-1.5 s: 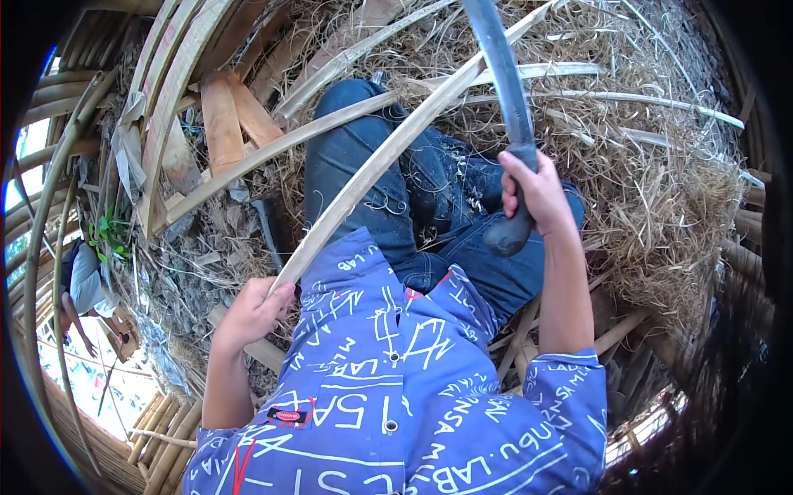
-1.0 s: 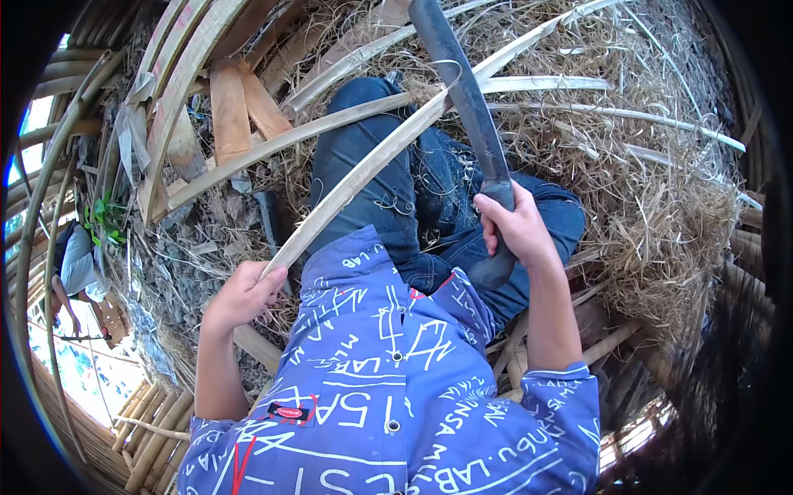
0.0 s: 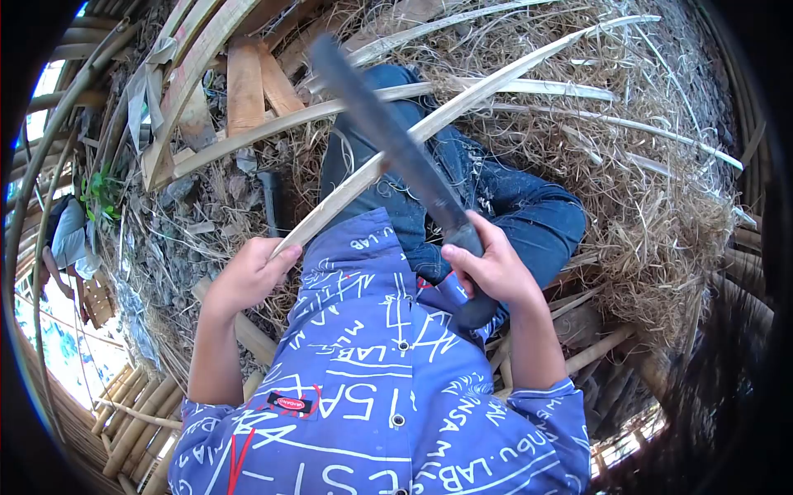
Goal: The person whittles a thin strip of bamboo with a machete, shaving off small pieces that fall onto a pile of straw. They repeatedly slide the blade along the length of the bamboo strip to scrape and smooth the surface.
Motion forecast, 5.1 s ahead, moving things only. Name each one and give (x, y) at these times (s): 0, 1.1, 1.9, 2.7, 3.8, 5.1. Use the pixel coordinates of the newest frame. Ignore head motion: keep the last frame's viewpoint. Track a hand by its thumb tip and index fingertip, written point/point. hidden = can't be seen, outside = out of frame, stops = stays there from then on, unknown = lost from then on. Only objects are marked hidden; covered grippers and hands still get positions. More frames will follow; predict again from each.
machete with dark handle: (416, 173) (514, 121) (510, 124) (404, 148) (376, 173) (494, 135)
long thin bamboo strip: (444, 115) (449, 105) (444, 105) (447, 102) (431, 108) (483, 117)
left hand: (298, 245)/(291, 268) (287, 245)/(275, 272) (285, 243)/(270, 268) (286, 240)/(271, 269) (299, 270)/(263, 259) (312, 240)/(289, 274)
right hand: (448, 243)/(450, 228) (494, 203)/(504, 190) (501, 209)/(504, 180) (440, 252)/(434, 213) (420, 263)/(410, 213) (476, 217)/(483, 187)

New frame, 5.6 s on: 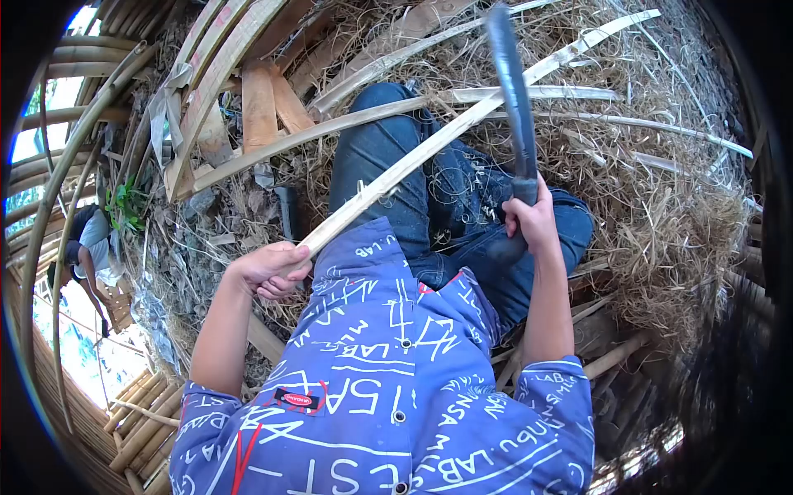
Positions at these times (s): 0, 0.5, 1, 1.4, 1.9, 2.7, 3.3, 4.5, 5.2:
machete with dark handle: (520, 126) (462, 154) (394, 191) (425, 166) (496, 140) (430, 168) (401, 183) (398, 186) (438, 144)
long thin bamboo strip: (466, 123) (464, 118) (460, 119) (461, 120) (449, 124) (455, 119) (447, 126) (439, 131) (451, 105)
left hand: (307, 242)/(286, 273) (305, 229)/(283, 258) (319, 220)/(297, 250) (311, 228)/(297, 254) (304, 224)/(303, 251) (309, 221)/(314, 239) (310, 222)/(314, 240) (292, 234)/(300, 259) (286, 234)/(288, 254)
right hand: (506, 200)/(516, 167) (477, 236)/(481, 194) (441, 269)/(433, 236) (455, 248)/(455, 209) (474, 214)/(482, 183) (448, 245)/(446, 206) (435, 264)/(428, 215) (439, 266)/(431, 224) (450, 229)/(455, 183)

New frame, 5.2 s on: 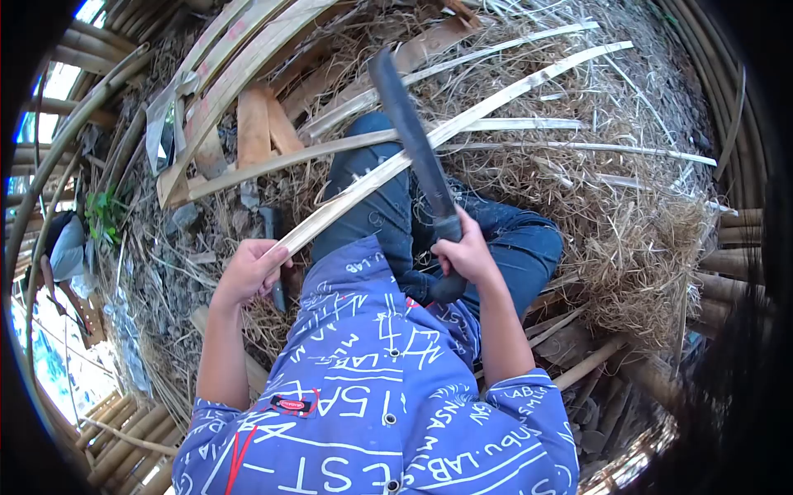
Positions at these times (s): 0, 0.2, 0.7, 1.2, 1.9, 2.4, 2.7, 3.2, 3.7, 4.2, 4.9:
machete with dark handle: (426, 168) (460, 145) (436, 151) (407, 156) (344, 190) (411, 147) (507, 112) (495, 128) (389, 168) (533, 107) (484, 132)
long thin bamboo strip: (441, 134) (444, 133) (447, 113) (444, 110) (435, 109) (440, 101) (445, 107) (445, 93) (439, 97) (449, 105) (437, 94)
left hand: (287, 244)/(286, 265) (286, 252)/(286, 269) (273, 236)/(269, 255) (269, 234)/(264, 252) (258, 235)/(258, 249) (267, 233)/(261, 237) (270, 242)/(264, 238) (261, 233)/(257, 228) (260, 234)/(254, 228) (272, 241)/(267, 234) (262, 229)/(256, 222)
right hand: (437, 244)/(440, 204) (469, 217)/(475, 180) (460, 226)/(455, 187) (438, 234)/(432, 188) (399, 255)/(389, 217) (426, 226)/(427, 181) (501, 175)/(508, 149) (479, 199)/(485, 164) (405, 261)/(406, 210) (518, 158)/(524, 139) (466, 202)/(476, 162)

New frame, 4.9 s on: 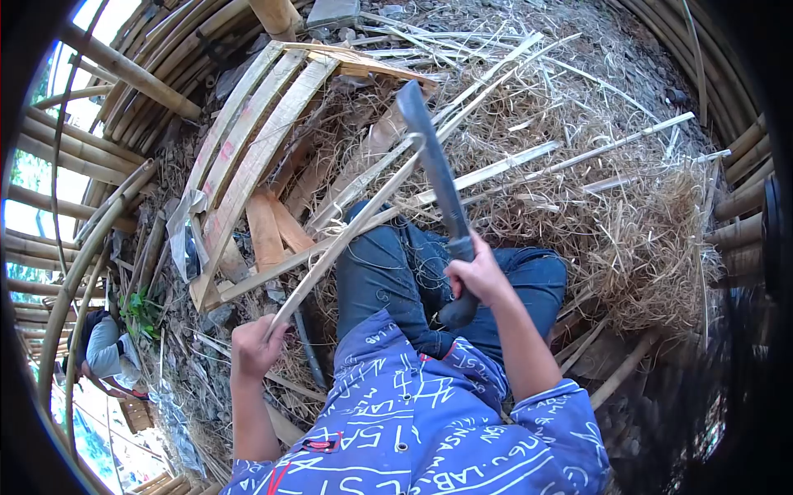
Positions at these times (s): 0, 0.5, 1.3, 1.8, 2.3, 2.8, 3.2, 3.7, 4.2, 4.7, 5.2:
machete with dark handle: (449, 198) (392, 227) (492, 156) (327, 270) (494, 164) (379, 253) (488, 172) (433, 214) (398, 242) (437, 205) (391, 238)
long thin bamboo strip: (399, 178) (400, 178) (391, 201) (393, 201) (402, 194) (411, 186) (439, 177) (433, 171) (427, 173) stops
left hand: (284, 322)/(278, 317) (282, 320)/(277, 318) (291, 329)/(283, 324) (293, 329)/(284, 322) (295, 330)/(294, 326) (293, 329)/(294, 337) (300, 327)/(307, 340) (288, 315)/(297, 330) (287, 314)/(295, 330) (290, 319)/(300, 332) (286, 312)/(297, 325)
right hand: (447, 265)/(451, 226) (408, 305)/(405, 257) (488, 205)/(492, 185) (360, 329)/(351, 285) (489, 209)/(498, 197) (413, 315)/(404, 281) (487, 220)/(492, 205) (442, 278)/(440, 250) (413, 309)/(406, 276) (441, 265)/(443, 235) (409, 299)/(406, 263)

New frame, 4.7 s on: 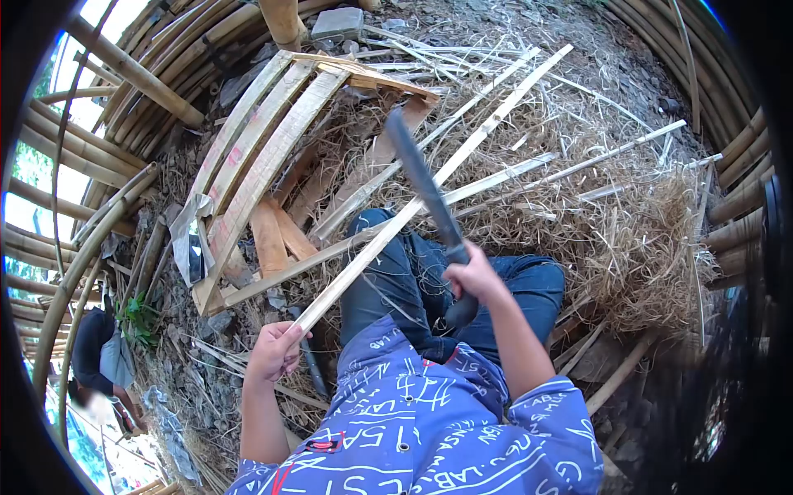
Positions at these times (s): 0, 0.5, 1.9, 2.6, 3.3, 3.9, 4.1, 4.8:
machete with dark handle: (441, 213) (396, 244) (492, 177) (437, 203) (371, 264) (381, 265) (367, 274) (378, 267)
long thin bamboo strip: (429, 188) (429, 184) (432, 180) (417, 187) (394, 221) (392, 216) (390, 217) (379, 213)
left hand: (298, 321)/(307, 335) (294, 315)/(304, 328) (300, 332)/(297, 326) (296, 331)/(291, 327) (297, 336)/(289, 330) (295, 335)/(286, 329) (294, 334)/(285, 328) (286, 327)/(277, 321)
right hand: (445, 270)/(447, 241) (414, 303)/(411, 269) (486, 220)/(488, 204) (440, 269)/(442, 240) (404, 339)/(391, 299) (402, 337)/(398, 301) (399, 345)/(393, 312) (401, 340)/(399, 311)

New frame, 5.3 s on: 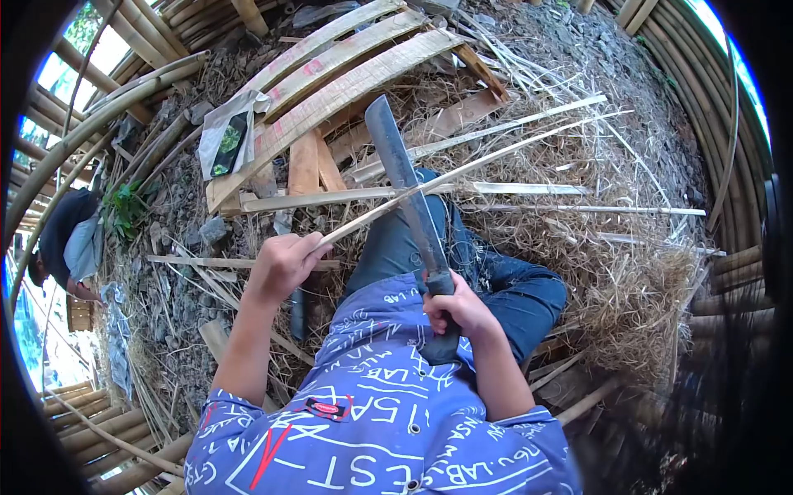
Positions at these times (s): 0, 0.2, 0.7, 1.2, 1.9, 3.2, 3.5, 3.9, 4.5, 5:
machete with dark handle: (419, 223) (423, 220) (470, 239) (440, 247) (395, 252) (514, 225) (393, 259) (507, 216) (419, 260) (466, 259)
long thin bamboo strip: (461, 171) (462, 173) (481, 187) (488, 202) (499, 225) (490, 233) (486, 231) (486, 228) (495, 234) (497, 241)
left hand: (326, 243)/(321, 234) (326, 245)/(319, 235) (334, 274)/(326, 270) (358, 301)/(354, 304) (377, 313)/(369, 313) (373, 323)/(366, 323) (371, 319)/(363, 317) (372, 318)/(363, 318) (383, 326)/(378, 342) (389, 335)/(382, 349)
right hand: (426, 305)/(428, 279) (425, 302)/(421, 277) (457, 292)/(464, 277) (454, 301)/(467, 281) (461, 309)/(467, 293) (543, 285)/(551, 277) (466, 309)/(473, 294) (531, 281)/(542, 274) (489, 299)/(497, 282) (526, 302)/(534, 287)

